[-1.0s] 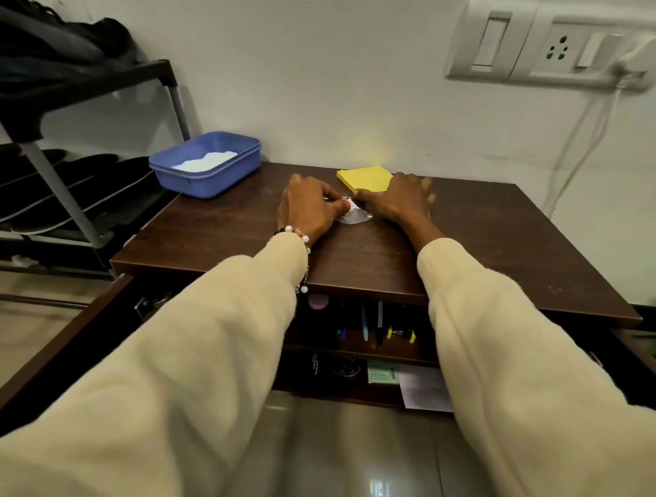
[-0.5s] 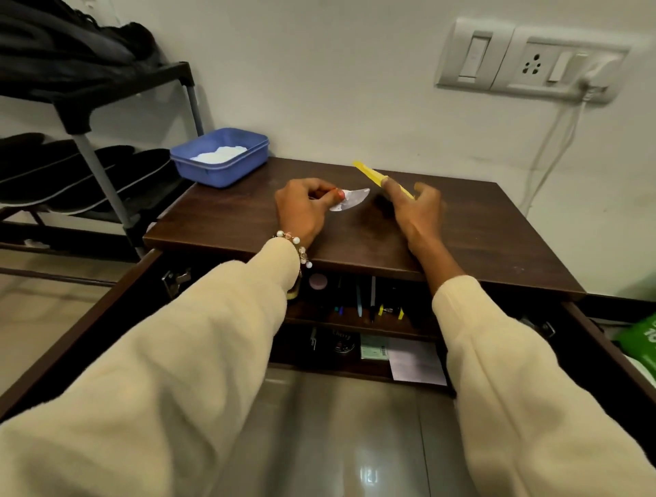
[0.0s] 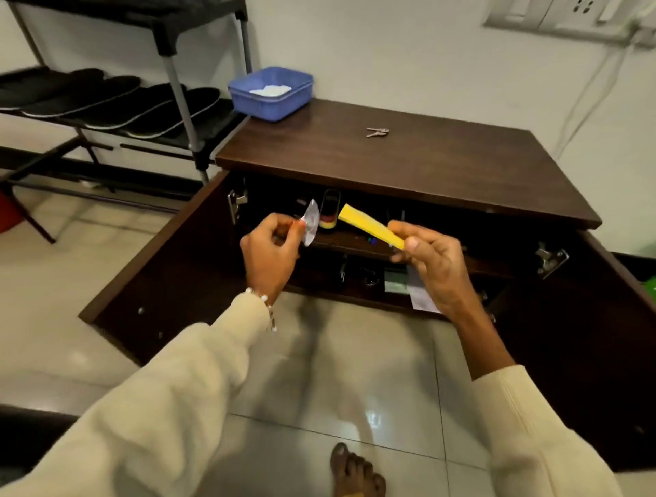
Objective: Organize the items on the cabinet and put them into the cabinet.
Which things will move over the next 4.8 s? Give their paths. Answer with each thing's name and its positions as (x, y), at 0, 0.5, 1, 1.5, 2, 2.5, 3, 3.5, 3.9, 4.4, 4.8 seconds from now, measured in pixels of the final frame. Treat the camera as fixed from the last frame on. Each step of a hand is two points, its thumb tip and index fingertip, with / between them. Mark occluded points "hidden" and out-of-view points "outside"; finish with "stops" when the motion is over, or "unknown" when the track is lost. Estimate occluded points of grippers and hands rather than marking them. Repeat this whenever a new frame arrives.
yellow sticky note pad: (371, 226) (336, 283) (317, 263) (316, 263) (326, 264) stops
small silver blister pack: (310, 222) (292, 281) (293, 268) (299, 269) (305, 268) stops
small metal clip: (377, 132) (377, 132) (377, 132) (377, 132) (377, 132) (377, 132) (377, 132) (372, 133) (377, 144) (305, 262) (293, 269)
left hand: (300, 222)/(300, 229) (288, 281)/(284, 285) (292, 264)/(287, 268) (299, 267)/(295, 266) (300, 271)/(299, 265) (296, 263)/(299, 257) (309, 163)/(312, 160) (306, 145)/(309, 135) (302, 148)/(312, 143) (268, 257)/(277, 248) (264, 294)/(272, 287)
right hand: (403, 238)/(391, 226) (333, 291)/(353, 283) (312, 273)/(333, 278) (307, 275)/(329, 277) (324, 276)/(339, 275) (343, 259)/(344, 266) (392, 150)/(387, 152) (377, 136)/(375, 125) (383, 138)/(390, 140) (320, 260)/(318, 263) (295, 276)/(291, 267)

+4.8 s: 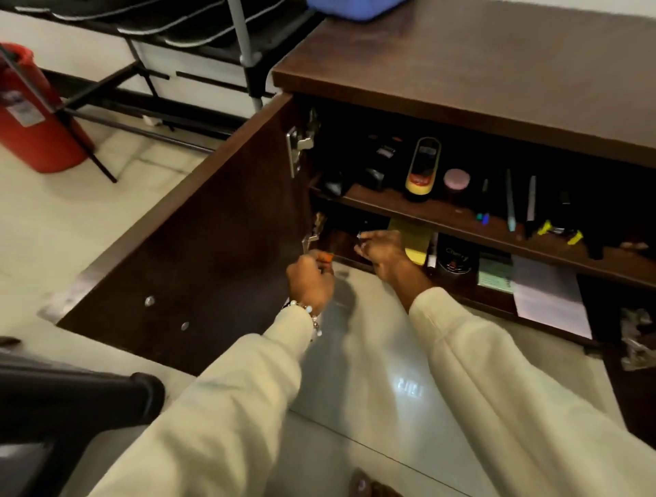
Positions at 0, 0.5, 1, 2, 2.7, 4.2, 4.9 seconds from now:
small metal clip: (360, 242) (346, 231) (349, 236) hidden hidden hidden hidden
brown cabinet door with metal handle: (195, 246) (195, 246) (195, 246) (315, 290) (396, 229) (364, 200) (364, 200)
brown cabinet door without handle: (638, 400) (638, 400) (638, 400) (638, 400) (638, 400) outside outside
left hand: (322, 271)/(332, 263) (327, 267)/(334, 260) (340, 290)/(357, 283) (311, 221)/(309, 203) (416, 177)/(426, 145) outside (544, 192)/(597, 143)
right hand: (361, 251)/(357, 239) (355, 233)/(353, 222) (396, 274)/(388, 267) (268, 399)/(317, 328) (560, 229)/(569, 171) outside outside

